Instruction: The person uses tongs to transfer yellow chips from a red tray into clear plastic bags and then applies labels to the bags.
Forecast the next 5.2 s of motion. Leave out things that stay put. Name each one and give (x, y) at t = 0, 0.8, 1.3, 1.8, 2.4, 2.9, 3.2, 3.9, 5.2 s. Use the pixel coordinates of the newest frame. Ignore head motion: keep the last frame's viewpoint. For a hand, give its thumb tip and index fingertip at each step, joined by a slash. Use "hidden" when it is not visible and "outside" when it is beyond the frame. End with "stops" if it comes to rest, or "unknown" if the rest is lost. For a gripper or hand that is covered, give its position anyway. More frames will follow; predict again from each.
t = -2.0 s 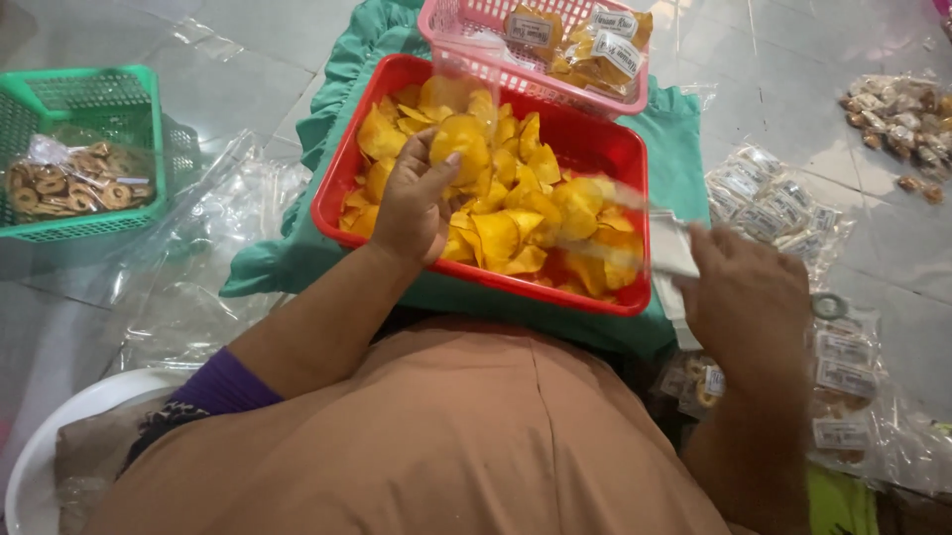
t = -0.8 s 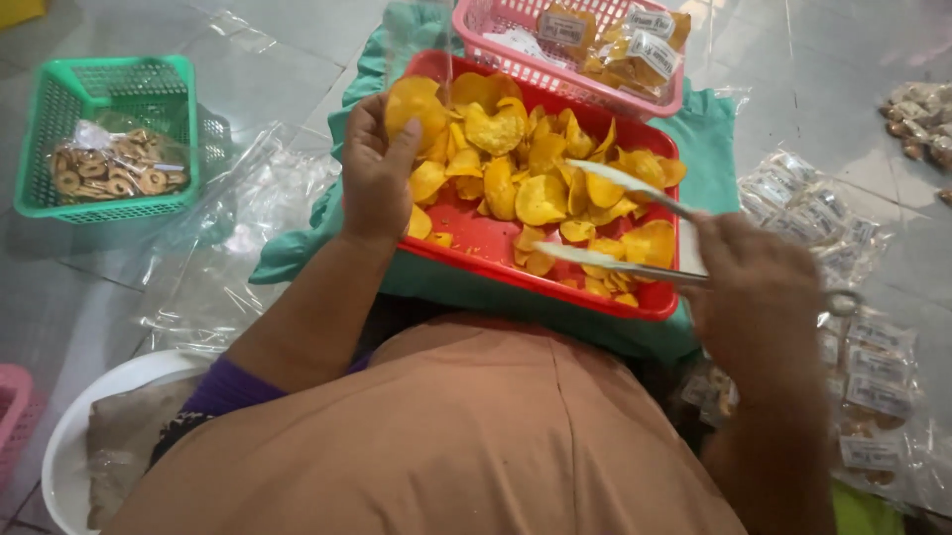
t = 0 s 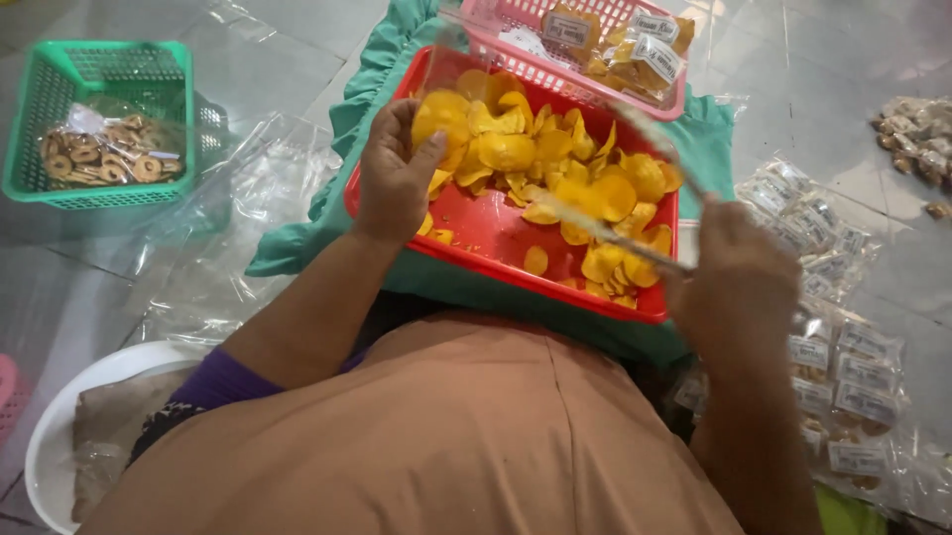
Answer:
metal tongs with pale tips: (669, 226) (710, 203) (623, 146) (680, 210) (636, 228) (689, 231) (736, 220) (683, 179) (724, 249)
small clear bag of yellow chips: (443, 116) (451, 114) (461, 118) (457, 121) (466, 123) (481, 136) (507, 170) (512, 202) (477, 134)
left hand: (438, 131)/(425, 103) (442, 142)/(434, 107) (451, 138)/(440, 109) (446, 145)/(438, 109) (457, 150)/(450, 116) (466, 161)/(463, 126) (484, 190)/(488, 157) (493, 223)/(509, 186) (460, 164)/(463, 123)
right hand: (663, 263)/(711, 203) (709, 235)/(750, 189) (634, 149)/(638, 136) (692, 231)/(707, 201) (660, 247)/(659, 205) (728, 259)/(719, 221) (797, 245)/(789, 212) (762, 200)/(731, 162) (779, 285)/(788, 247)

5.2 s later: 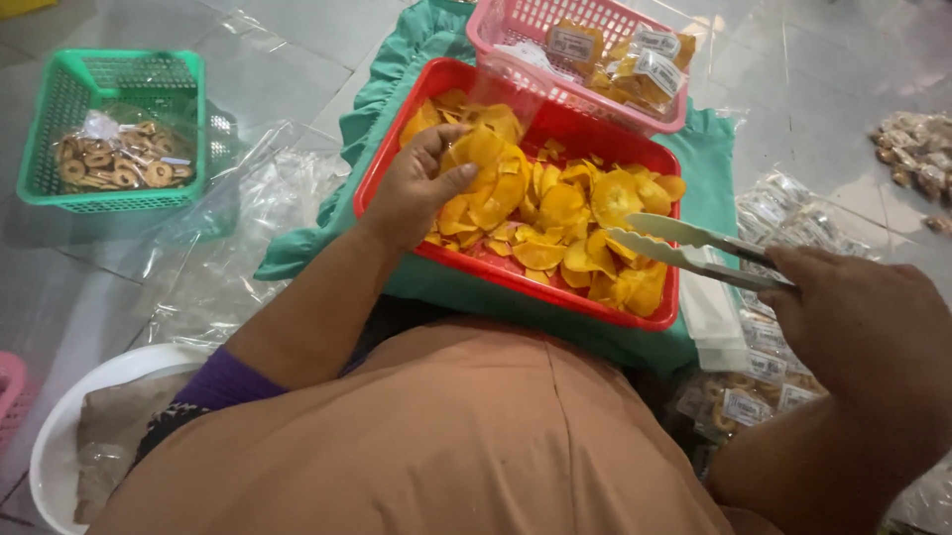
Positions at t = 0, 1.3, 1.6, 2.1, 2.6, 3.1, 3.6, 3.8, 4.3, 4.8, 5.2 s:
metal tongs with pale tips: (726, 259) (698, 232) (675, 231) (714, 242) (674, 242) (715, 216) (612, 232) (602, 226) (591, 231) stops
small clear bag of yellow chips: (485, 144) (521, 216) (518, 217) (521, 213) (519, 221) (513, 192) (511, 148) (528, 155) (492, 62) (490, 80) (494, 73)
left hand: (468, 173)/(471, 133) (497, 239)/(514, 200) (496, 240)/(519, 203) (498, 236)/(513, 195) (499, 246)/(519, 204) (489, 220)/(506, 175) (493, 148)/(505, 131) (514, 155)/(515, 136) (482, 59)/(480, 47) (484, 76)/(474, 60) (495, 81)/(482, 55)
right hand: (780, 294)/(788, 256) (754, 262)/(752, 223) (724, 264)/(722, 219) (781, 283)/(782, 228) (731, 263)/(727, 234) (791, 266)/(796, 211) (609, 274)/(655, 221) (596, 264)/(642, 199) (633, 148)/(632, 139) (527, 55)/(527, 52) (538, 58)/(547, 56)

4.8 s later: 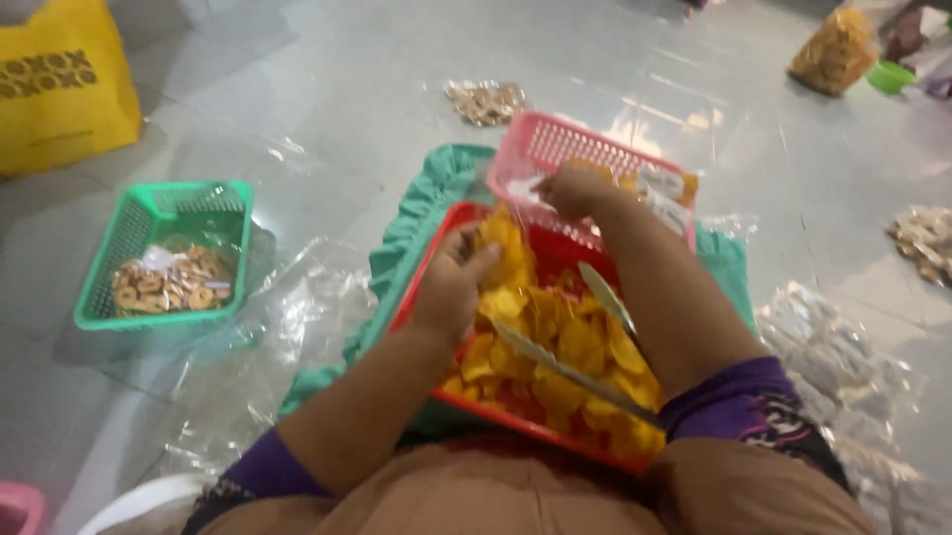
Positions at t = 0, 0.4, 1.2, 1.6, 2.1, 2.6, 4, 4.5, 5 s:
small clear bag of yellow chips: (503, 247) (506, 243) (538, 288) (545, 301) (552, 293) (561, 296) (639, 428) (620, 401) (638, 428)
white printed paper label: hidden hidden (625, 203) (618, 185) (629, 188) (618, 256) (672, 425) (724, 421) (756, 479)
left hand: (497, 246)/(488, 228) (507, 252)/(495, 227) (529, 304)/(531, 275) (544, 314)/(537, 285) (548, 309)/(544, 279) (548, 310)/(555, 276) (631, 455)/(629, 411) (600, 425)/(596, 380) (602, 431)/(611, 414)
right hand: (538, 201)/(538, 196) (548, 202)/(557, 198) (642, 210)/(655, 190) (643, 182)/(641, 187) (644, 206)/(648, 209) (649, 270)/(636, 280) (692, 436)/(693, 418) (764, 436)/(767, 418) (820, 502)/(823, 479)

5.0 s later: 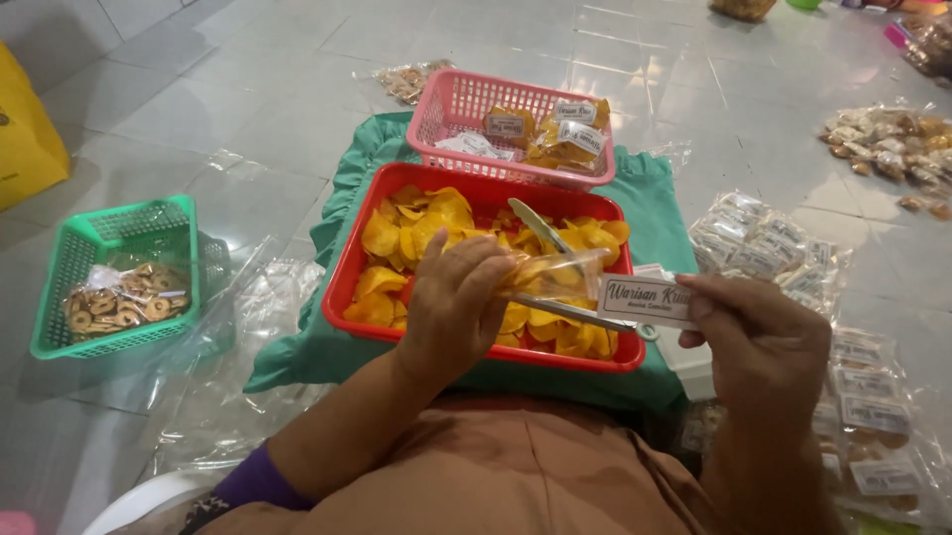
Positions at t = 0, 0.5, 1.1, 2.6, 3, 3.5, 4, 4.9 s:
small clear bag of yellow chips: (538, 275) (542, 285) (541, 282) (501, 263) (504, 263) (507, 273) stops
white printed paper label: (649, 300) (634, 306) (634, 298) (658, 281) (606, 286) (590, 277) (615, 273) (629, 284)
left hand: (513, 288)/(510, 264) (516, 286)/(512, 288) (516, 293)/(506, 275) (484, 283)/(473, 238) (490, 286)/(476, 237) (506, 291)/(483, 235) (495, 298)/(478, 242) (493, 292)/(482, 244)
right hand: (701, 304)/(696, 281) (684, 308)/(676, 276) (676, 309)/(673, 276) (705, 304)/(708, 281) (651, 308)/(648, 284) (627, 298)/(627, 280) (659, 299)/(658, 278) (680, 303)/(676, 283)

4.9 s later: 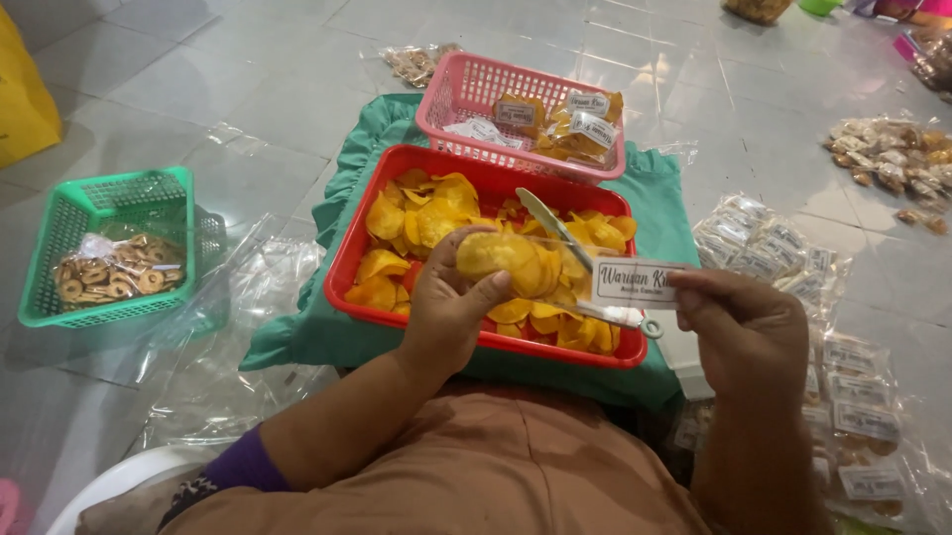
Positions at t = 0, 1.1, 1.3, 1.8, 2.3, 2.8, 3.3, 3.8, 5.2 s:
small clear bag of yellow chips: (519, 263) (529, 272) (532, 275) (534, 277) (534, 279) (534, 281) (534, 279) (537, 283) (550, 308)
white printed paper label: (640, 282) (616, 295) (609, 291) (591, 294) (592, 295) (592, 293) (595, 295) (586, 296) (569, 318)
left hand: (504, 283)/(494, 233) (511, 282)/(496, 232) (517, 289)/(501, 238) (520, 292)/(502, 237) (525, 294)/(509, 240) (527, 294)/(510, 240) (520, 295)/(506, 242) (527, 303)/(513, 247) (534, 316)/(538, 264)
right hand: (689, 304)/(688, 284) (654, 303)/(653, 284) (648, 310)/(650, 279) (634, 313)/(631, 280) (636, 307)/(638, 285) (637, 304)/(643, 287) (643, 306)/(647, 289) (629, 303)/(635, 291) (590, 339)/(549, 313)

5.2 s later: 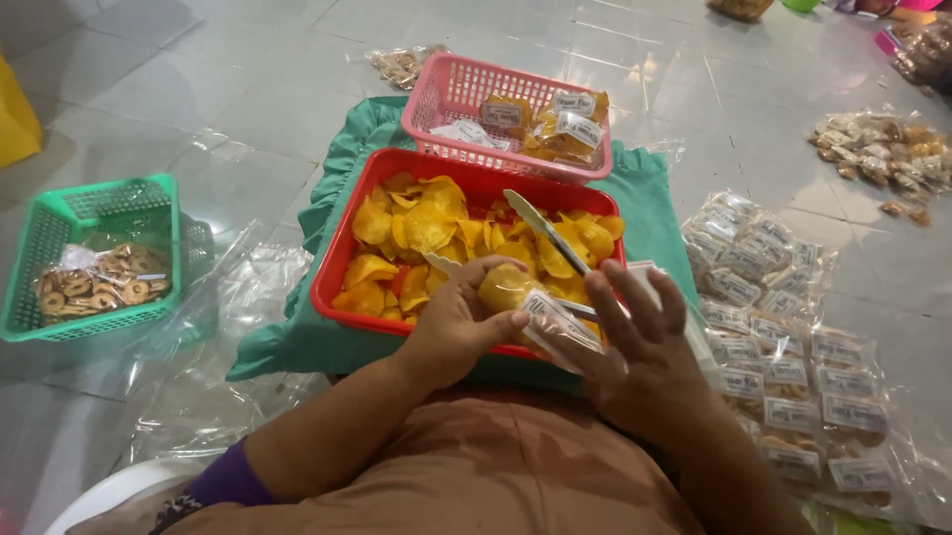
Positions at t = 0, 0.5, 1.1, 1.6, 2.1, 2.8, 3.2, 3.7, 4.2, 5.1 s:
small clear bag of yellow chips: (537, 314) (540, 317) (534, 310) (539, 315) (549, 335) (552, 349) (547, 339) (543, 357) (552, 369) (605, 315)
white printed paper label: (556, 324) (550, 324) (537, 316) (522, 303) (534, 315) hidden hidden hidden hidden (609, 328)
left hand: (521, 323)/(524, 270) (526, 326)/(530, 278) (514, 305)/(519, 273) (504, 290)/(517, 271) (526, 298)/(530, 288) (562, 333)/(567, 307) (532, 301)/(548, 303) (535, 328)/(551, 315) (521, 309)/(530, 304) (542, 347)/(532, 282)
right hand: (578, 344)/(536, 319) (568, 347)/(534, 322) (570, 352)/(565, 323) (578, 357)/(573, 339) (606, 385)/(657, 366) (590, 372)/(604, 271) (580, 336)/(583, 312) (581, 342)/(581, 329) (570, 342)/(568, 328) (598, 336)/(599, 338)

